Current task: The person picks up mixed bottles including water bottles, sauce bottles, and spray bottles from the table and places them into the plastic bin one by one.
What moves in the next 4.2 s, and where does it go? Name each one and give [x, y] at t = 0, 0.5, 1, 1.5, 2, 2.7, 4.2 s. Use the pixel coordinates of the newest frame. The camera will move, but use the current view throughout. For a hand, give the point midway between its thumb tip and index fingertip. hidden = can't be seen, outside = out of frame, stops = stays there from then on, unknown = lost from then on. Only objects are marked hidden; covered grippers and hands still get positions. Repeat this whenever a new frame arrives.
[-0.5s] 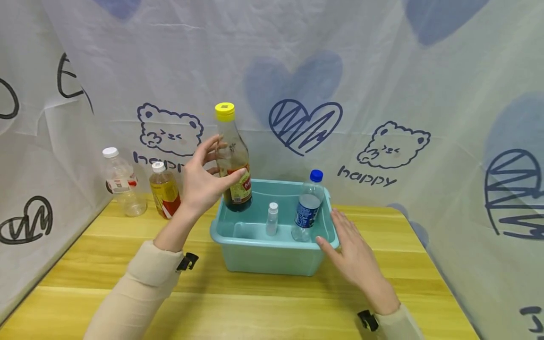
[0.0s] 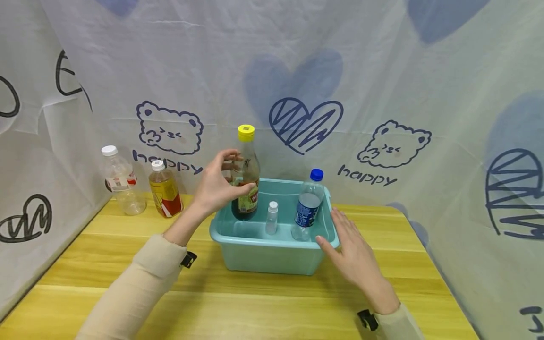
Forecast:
sauce bottle with yellow cap: [246, 174] [248, 190] [245, 198] stops
left hand: [246, 170] [249, 185] [246, 193] [245, 195] [243, 190] [221, 175] [159, 175]

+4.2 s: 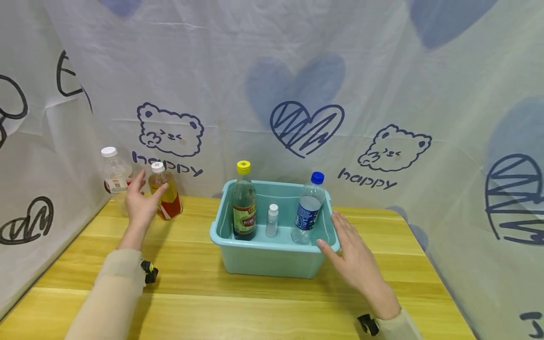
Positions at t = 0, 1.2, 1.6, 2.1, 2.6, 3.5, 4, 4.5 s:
tea bottle with red and yellow label: [165, 191] [164, 192] [164, 190] [167, 186] [169, 180] [182, 172] [211, 179] [242, 192]
left hand: [158, 177] [162, 179] [161, 177] [163, 172] [165, 166] [175, 157] [204, 164] [237, 174]

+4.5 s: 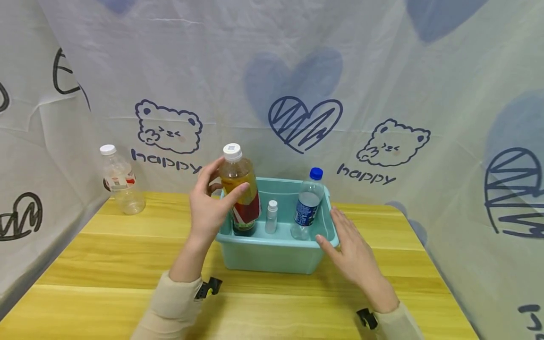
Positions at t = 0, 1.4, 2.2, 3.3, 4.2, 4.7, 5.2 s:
tea bottle with red and yellow label: [240, 188] [299, 215] [302, 229] stops
left hand: [235, 171] [297, 203] [299, 218] [301, 216] [286, 190] [247, 172] [188, 162]

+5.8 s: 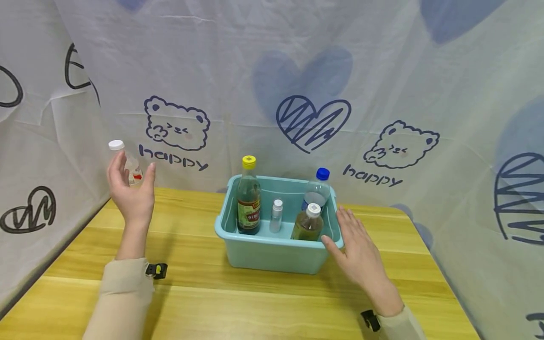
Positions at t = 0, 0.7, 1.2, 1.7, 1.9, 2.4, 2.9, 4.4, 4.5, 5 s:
empty clear water bottle with white cap: [130, 172] [130, 172] [128, 172] [129, 171] [129, 172] [131, 174] [139, 170] [178, 153] [185, 151] [225, 162]
left hand: [143, 158] [120, 159] [126, 160] [127, 163] [127, 163] [129, 165] [137, 160] [172, 143] [178, 143] [215, 150]

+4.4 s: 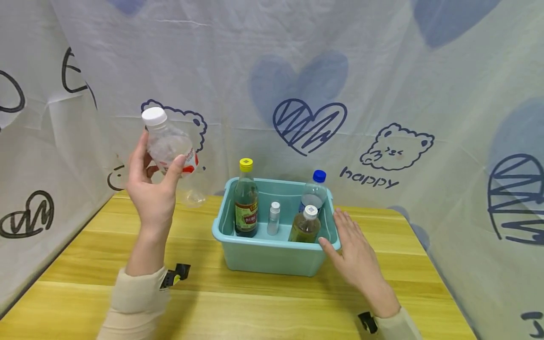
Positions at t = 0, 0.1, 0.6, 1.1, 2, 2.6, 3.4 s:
empty clear water bottle with white cap: [174, 157] [180, 156] [219, 165] [249, 179] [269, 207] [273, 219] [275, 222]
left hand: [169, 147] [175, 146] [212, 153] [244, 165] [268, 192] [270, 208] [272, 211]

